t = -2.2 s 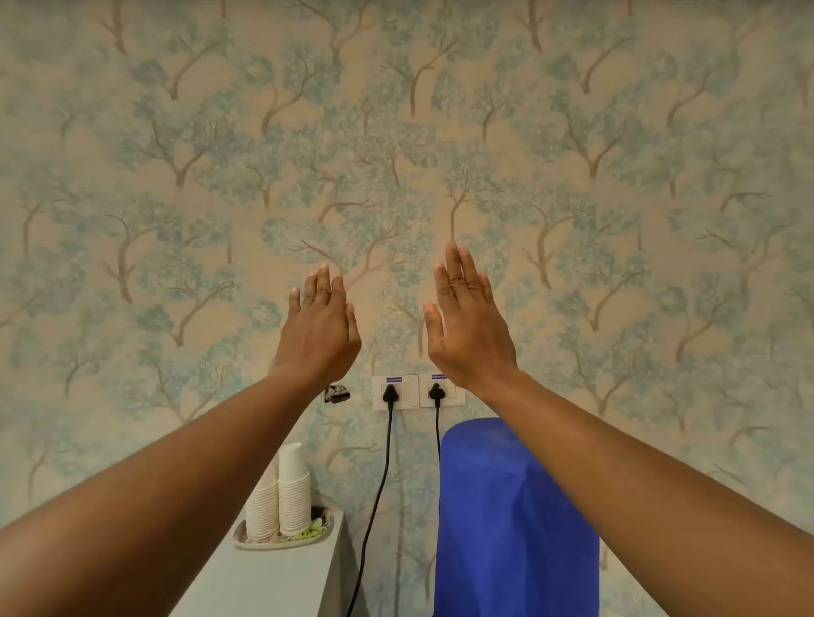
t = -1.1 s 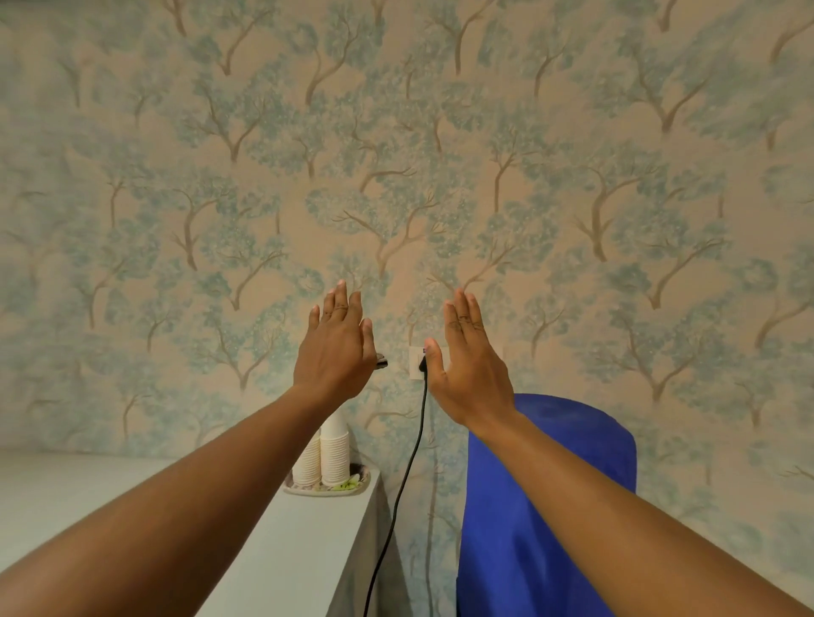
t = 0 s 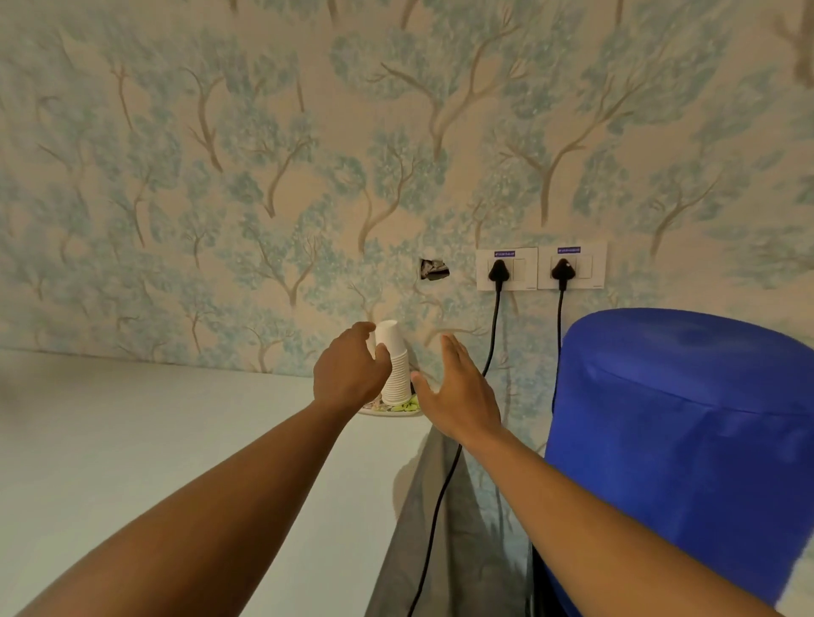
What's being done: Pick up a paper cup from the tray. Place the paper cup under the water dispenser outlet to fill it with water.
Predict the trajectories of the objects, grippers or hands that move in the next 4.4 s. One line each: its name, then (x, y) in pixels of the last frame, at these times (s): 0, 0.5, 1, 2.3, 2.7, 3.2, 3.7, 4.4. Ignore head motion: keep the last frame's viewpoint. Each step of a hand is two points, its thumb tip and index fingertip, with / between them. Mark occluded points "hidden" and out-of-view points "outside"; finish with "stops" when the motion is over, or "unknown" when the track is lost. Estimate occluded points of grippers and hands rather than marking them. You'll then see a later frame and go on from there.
white paper cup: (390, 337) (390, 337) (392, 334) (390, 282) (411, 357) (447, 477) (526, 607) outside
left hand: (382, 344)/(370, 322) (387, 331)/(371, 315) (397, 321)/(373, 313) (396, 267)/(377, 257) (414, 335)/(396, 331) (429, 440)/(430, 450) (512, 587)/outside outside
right hand: (413, 372)/(446, 330) (394, 367)/(423, 348) (380, 363)/(408, 349) (378, 364)/(414, 347) (386, 408)/(427, 382) (425, 505)/(470, 463) outside/(542, 583) outside

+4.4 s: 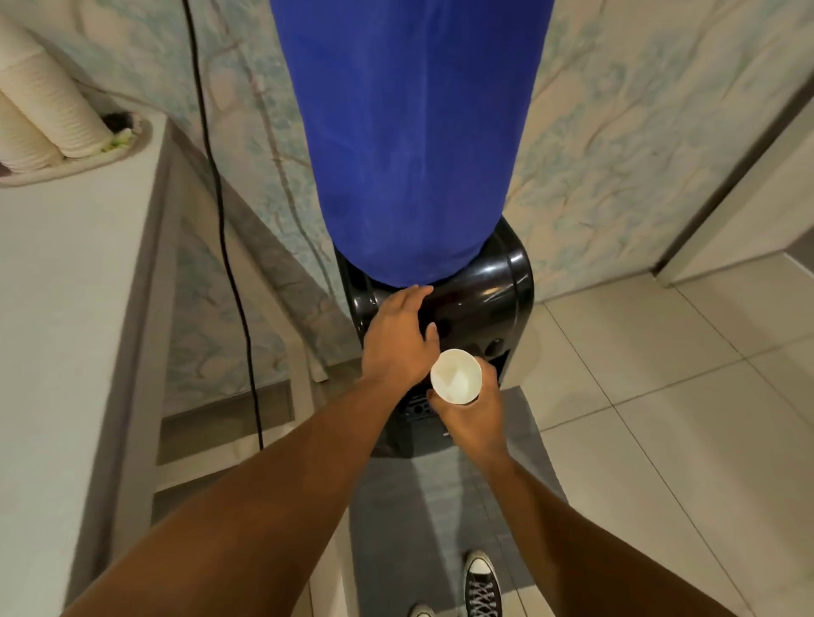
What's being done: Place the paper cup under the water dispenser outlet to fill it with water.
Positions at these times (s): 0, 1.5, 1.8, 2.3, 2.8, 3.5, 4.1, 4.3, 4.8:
left hand: (432, 323)/(425, 283) (454, 354)/(454, 299) stops
right hand: (426, 395)/(463, 357) (433, 386)/(455, 376) (431, 386)/(455, 377) (436, 382)/(454, 369) (431, 386)/(455, 376) (431, 386)/(454, 377) (432, 387)/(455, 378) (439, 384)/(456, 372) (432, 385)/(456, 376)

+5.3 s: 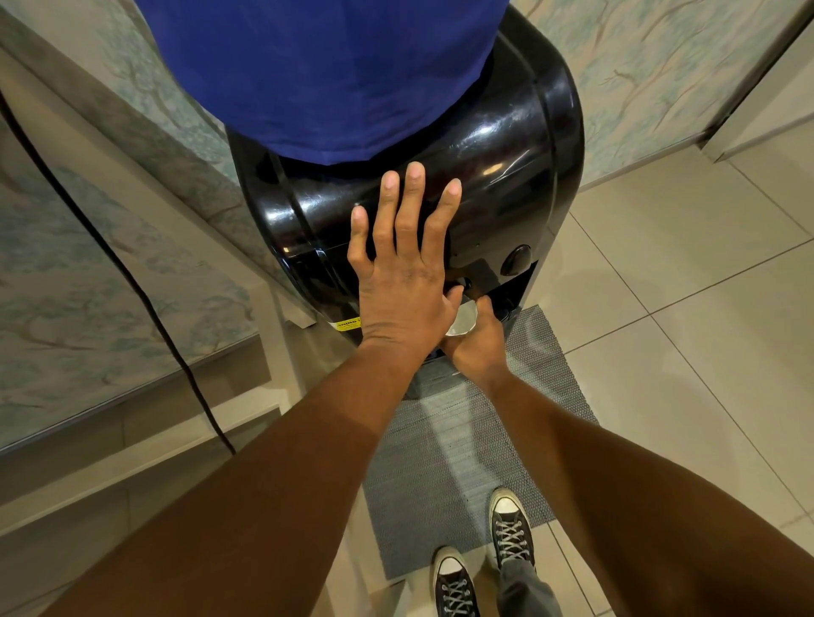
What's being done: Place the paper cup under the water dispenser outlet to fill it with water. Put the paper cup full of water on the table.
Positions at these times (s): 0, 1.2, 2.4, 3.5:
white paper cup: (462, 319) (464, 353) outside hidden
left hand: (458, 284)/(441, 181) (491, 261)/(437, 168) unknown
right hand: (426, 331)/(458, 313) (431, 379)/(465, 322) outside unknown

